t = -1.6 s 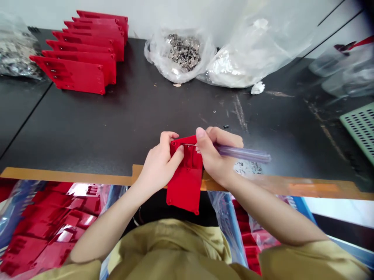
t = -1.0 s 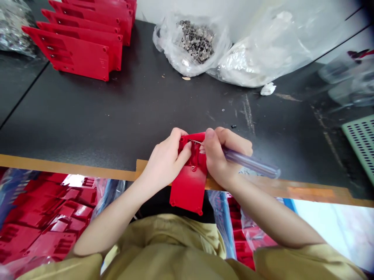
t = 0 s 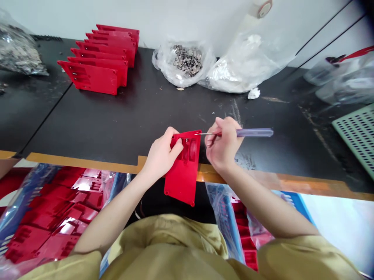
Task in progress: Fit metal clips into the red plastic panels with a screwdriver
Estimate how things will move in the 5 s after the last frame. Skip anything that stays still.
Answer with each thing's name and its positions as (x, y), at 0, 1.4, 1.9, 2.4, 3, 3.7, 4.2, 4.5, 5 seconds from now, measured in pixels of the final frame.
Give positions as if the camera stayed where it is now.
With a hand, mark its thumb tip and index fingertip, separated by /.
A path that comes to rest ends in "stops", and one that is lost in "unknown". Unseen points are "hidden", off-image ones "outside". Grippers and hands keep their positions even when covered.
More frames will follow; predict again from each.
red plastic panel: (183, 167) hidden hidden (204, 174) (219, 206) (208, 249) (203, 271) (203, 264) (205, 266)
screwdriver with translucent blue handle: (238, 133) (285, 173) (273, 186) (238, 142) (239, 192) hidden hidden hidden (208, 239)
right hand: (216, 119)/(218, 137) (293, 146)/(278, 173) (293, 159)/(265, 178) (251, 145)/(230, 136) (230, 180)/(220, 192) outside (219, 276)/(209, 277) (218, 268)/(216, 275) (212, 234)/(220, 258)

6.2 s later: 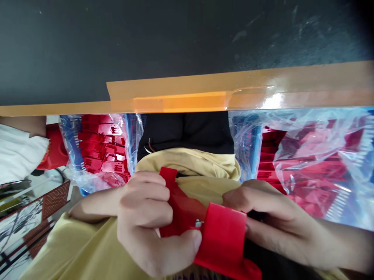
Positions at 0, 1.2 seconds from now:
left hand: (171, 214)/(155, 233) (181, 216)/(161, 237)
right hand: (230, 219)/(234, 232) (241, 225)/(244, 246)

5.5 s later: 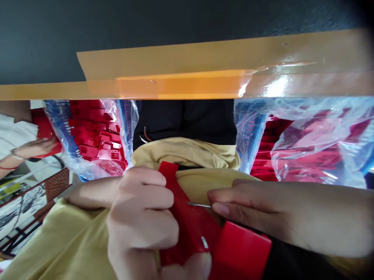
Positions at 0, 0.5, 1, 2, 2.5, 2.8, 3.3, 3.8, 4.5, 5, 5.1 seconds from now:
red plastic panel: (202, 233) (186, 245) (187, 247) (179, 239) (178, 236) hidden hidden hidden hidden hidden hidden
screwdriver with translucent blue handle: hidden (232, 198) (233, 254) (215, 243) (215, 243) (272, 259) hidden hidden hidden hidden hidden
left hand: (178, 211)/(143, 249) (169, 237)/outside (188, 252)/(145, 279) (176, 250)/(148, 269) (179, 247)/(142, 274) unknown

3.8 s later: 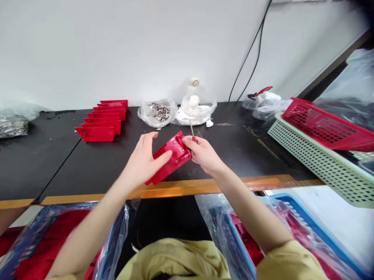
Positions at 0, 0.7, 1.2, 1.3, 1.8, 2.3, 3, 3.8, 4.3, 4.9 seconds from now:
red plastic panel: (170, 158) (157, 164) stops
screwdriver with translucent blue handle: (193, 140) (176, 151) (176, 152) (176, 155) (176, 155) stops
left hand: (171, 152)/(162, 135) (163, 146)/(163, 148) (164, 148)/(165, 150) (166, 148)/(165, 150) (167, 148)/(164, 151) (167, 152)/(164, 152) stops
right hand: (180, 138)/(179, 144) (172, 147)/(177, 158) (171, 151)/(178, 161) (171, 152)/(178, 163) (171, 152)/(174, 162) stops

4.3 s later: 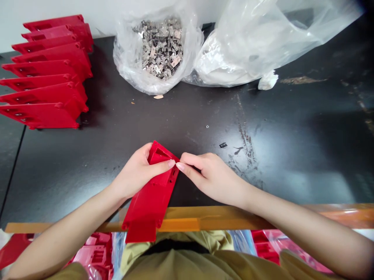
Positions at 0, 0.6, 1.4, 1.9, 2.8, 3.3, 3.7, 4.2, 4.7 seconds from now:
red plastic panel: (151, 192) (152, 193) (152, 191) (152, 192) (150, 192) (155, 191) (146, 211) (139, 225) (156, 218)
screwdriver with translucent blue handle: (187, 167) (186, 168) (186, 169) (186, 167) (185, 167) (202, 170) (182, 215) (165, 221) (180, 190)
left hand: (177, 164)/(167, 158) (178, 162)/(166, 158) (177, 166)/(166, 157) (177, 167)/(165, 158) (177, 162)/(165, 157) (169, 160)/(162, 153) (141, 181)/(133, 170) (117, 201)/(122, 185) (144, 184)/(150, 176)
right hand: (179, 164)/(190, 174) (178, 164)/(189, 175) (180, 165)/(192, 176) (179, 163)/(191, 172) (177, 164)/(189, 173) (187, 166)/(187, 175) (173, 224)/(177, 223) (150, 237)/(155, 211) (176, 197)/(170, 184)

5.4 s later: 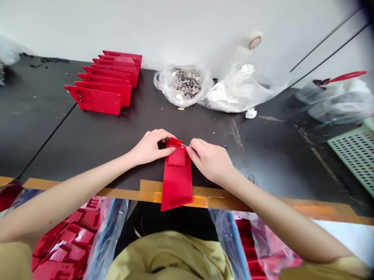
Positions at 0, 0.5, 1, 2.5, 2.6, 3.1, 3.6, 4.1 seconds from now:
red plastic panel: (177, 174) (180, 178) (186, 179) (185, 179) (185, 179) (186, 177) stops
left hand: (176, 150)/(175, 143) (176, 170)/(179, 142) (184, 173)/(179, 147) (181, 171)/(178, 149) (181, 171)/(178, 148) (181, 170)/(178, 147) stops
right hand: (188, 148)/(193, 153) (189, 148)/(192, 152) (190, 149)/(185, 150) (190, 149)/(191, 154) (193, 149)/(189, 152) (191, 149)/(191, 153) (189, 147)/(197, 154) (189, 145)/(202, 152)

